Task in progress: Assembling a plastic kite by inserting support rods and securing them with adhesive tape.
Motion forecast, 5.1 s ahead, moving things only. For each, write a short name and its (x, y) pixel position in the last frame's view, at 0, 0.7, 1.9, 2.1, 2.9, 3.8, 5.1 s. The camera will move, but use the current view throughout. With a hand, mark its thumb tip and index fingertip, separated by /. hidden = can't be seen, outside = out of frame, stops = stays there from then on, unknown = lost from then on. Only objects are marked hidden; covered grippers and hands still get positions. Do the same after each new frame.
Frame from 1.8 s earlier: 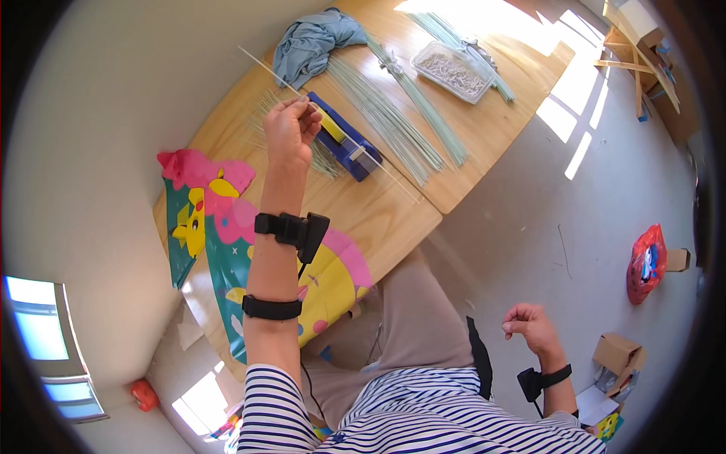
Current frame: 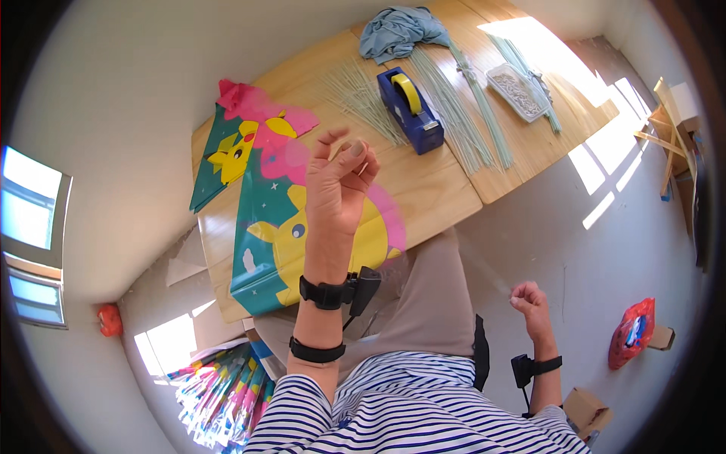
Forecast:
thin pale support rod: hidden hidden (281, 266) (287, 262) (291, 265) (291, 266) (297, 263)
left hand: (356, 145)/(344, 131) (175, 327)/(170, 324) (205, 303)/(203, 302) (210, 301)/(208, 299) (222, 297)/(216, 294) (232, 295)/(226, 292) (231, 296)/(226, 292)
right hand: (513, 300)/(516, 298) (400, 234)/(399, 230) (354, 205)/(355, 205) (361, 210)/(361, 207) (373, 213)/(371, 207) (376, 214)/(373, 206) (370, 218)/(368, 210)

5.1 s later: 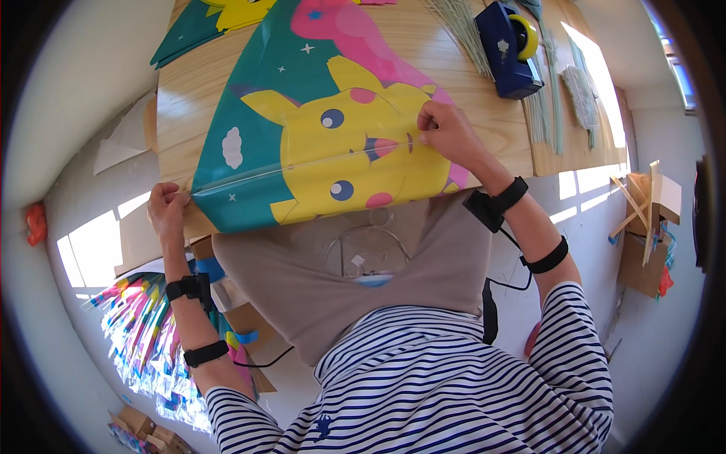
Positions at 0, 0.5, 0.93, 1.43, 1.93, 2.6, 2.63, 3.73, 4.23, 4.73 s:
right hand: (423, 136)/(427, 126) (424, 136)/(425, 131) (427, 133)/(430, 131) (426, 138)/(427, 134) (429, 135)/(430, 134) (434, 134)/(437, 135) (431, 134)/(435, 134) (419, 138)/(429, 135) (426, 139)/(439, 136) (420, 131)/(428, 128)

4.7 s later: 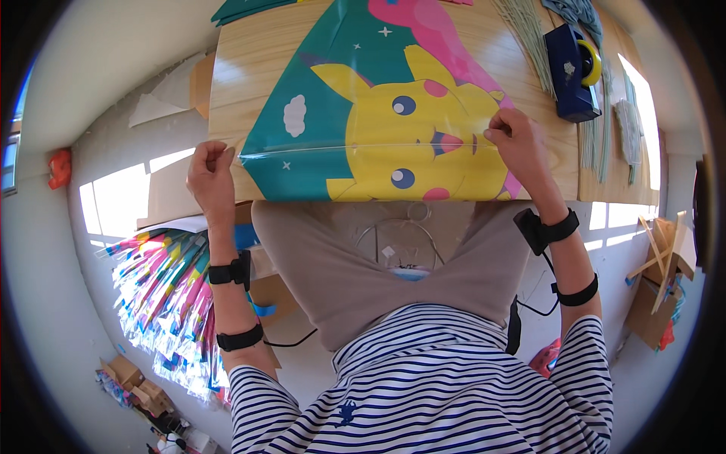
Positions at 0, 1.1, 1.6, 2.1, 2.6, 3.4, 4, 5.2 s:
short piece of clear tape: hidden hidden hidden hidden hidden hidden (580, 90) (572, 109)
left hand: (233, 149)/(229, 147) (302, 147)/(301, 145) (234, 159)/(231, 156) (325, 150)/(322, 147) (318, 152)/(316, 147) (311, 151)/(309, 147) (333, 165)/(331, 162) (349, 180)/(348, 178)
right hand: (484, 135)/(492, 133) (366, 140)/(362, 140) (367, 141)/(362, 140) (370, 141)/(367, 139) (405, 143)/(402, 141) (488, 139)/(485, 136) (588, 94)/(584, 97) (578, 115)/(575, 115)

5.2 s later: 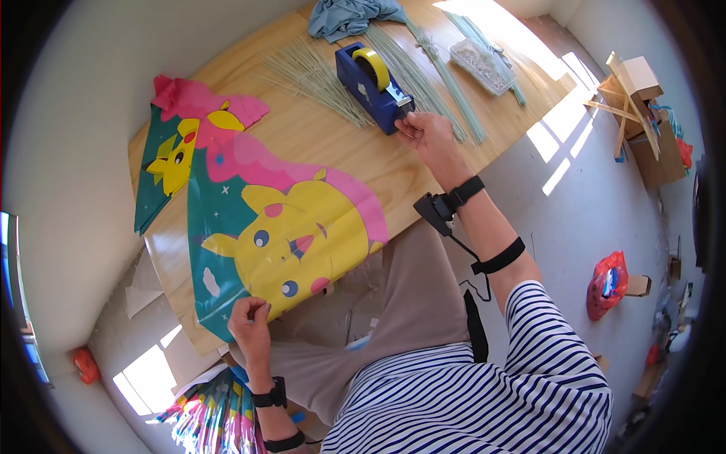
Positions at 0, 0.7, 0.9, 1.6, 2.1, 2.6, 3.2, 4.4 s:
short piece of clear tape: (400, 113) (350, 212) (338, 221) (337, 226) (336, 226) (337, 220) (331, 227) hidden
left hand: (264, 307)/(260, 306) (284, 285)/(281, 282) (305, 277)/(301, 271) (339, 263)/(334, 252) (346, 258)/(338, 243) (347, 259)/(339, 242) (346, 258)/(339, 243) (321, 303)/(314, 294)
right hand: (409, 113)/(408, 115) (357, 206)/(359, 207) (347, 216)/(349, 218) (347, 213)/(350, 215) (346, 214)/(352, 213) (348, 207)/(348, 206) (337, 221)/(336, 220) (333, 214)/(342, 206)

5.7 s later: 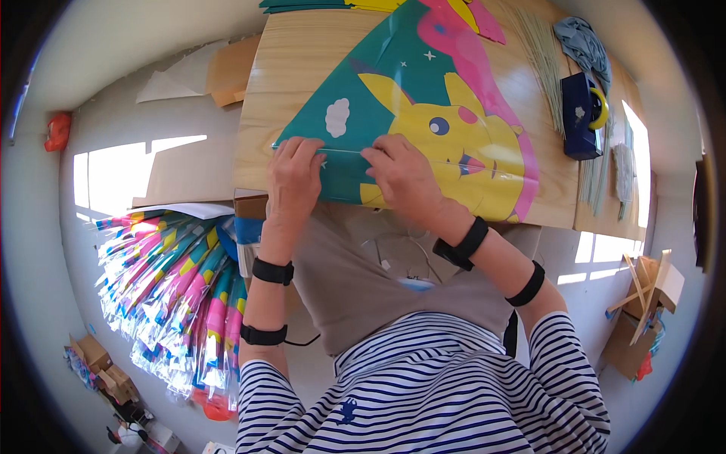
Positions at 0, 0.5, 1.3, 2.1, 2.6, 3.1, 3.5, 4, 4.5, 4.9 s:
Pikachu-print plastic kite sheet: (417, 127) (417, 127) (417, 127) (417, 127) (417, 127) (417, 127) (417, 127) (416, 93) (420, 98) (431, 101)
thin pale support rod: (383, 155) (382, 155) (397, 158) (399, 159) (390, 158) (369, 154) (369, 154) (369, 154) (389, 156) (401, 157)
left hand: (324, 162)/(325, 149) (348, 148)/(349, 146) (374, 150)/(374, 150) (296, 154)/(295, 151) (287, 193)/(284, 191) (261, 170)/(261, 164) (272, 174)/(268, 169) (291, 180)/(288, 178) (284, 156)/(276, 146) (284, 161)/(271, 158)
right hand: (372, 183)/(370, 159) (381, 151)/(380, 149) (465, 163)/(466, 162) (492, 167)/(495, 162) (406, 155)/(403, 154) (357, 126)/(349, 122) (322, 121)/(313, 118) (300, 136)/(302, 125) (311, 144)/(311, 127) (321, 152)/(322, 137)

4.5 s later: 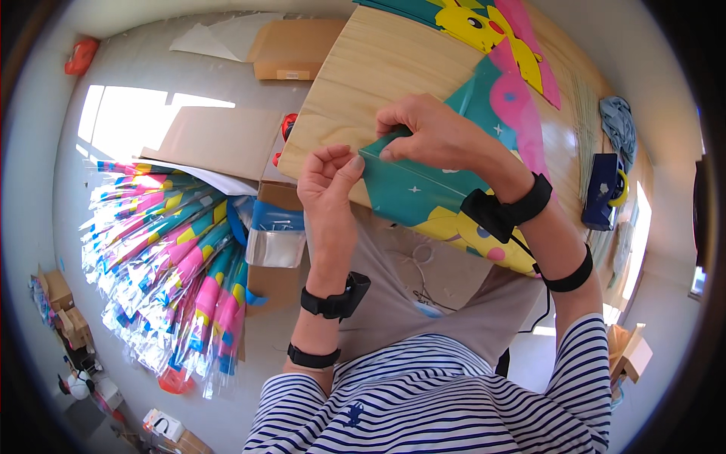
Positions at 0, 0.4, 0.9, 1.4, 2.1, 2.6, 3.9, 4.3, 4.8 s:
Pikachu-print plastic kite sheet: (488, 142) (503, 151) (507, 158) (506, 162) (505, 164) (505, 166) (505, 172) stops
thin pale support rod: (446, 186) (460, 192) (464, 200) (464, 200) (463, 202) (463, 208) (462, 214) (461, 218) (462, 220)
left hand: (356, 159)/(346, 146) (368, 168)/(356, 160) (382, 167)/(377, 159) (378, 169)/(376, 159) (356, 159)/(369, 148) (372, 160)/(380, 161) (378, 175)/(379, 172) (376, 177)/(378, 175) (379, 183)/(379, 183)
right hand: (388, 156)/(392, 139) (405, 169)/(407, 155) (410, 178)/(410, 164) (404, 168)/(388, 145) (404, 172)/(394, 139) (405, 182)/(388, 140) (404, 187)/(390, 146) (402, 187)/(390, 149) (403, 186)/(398, 158)

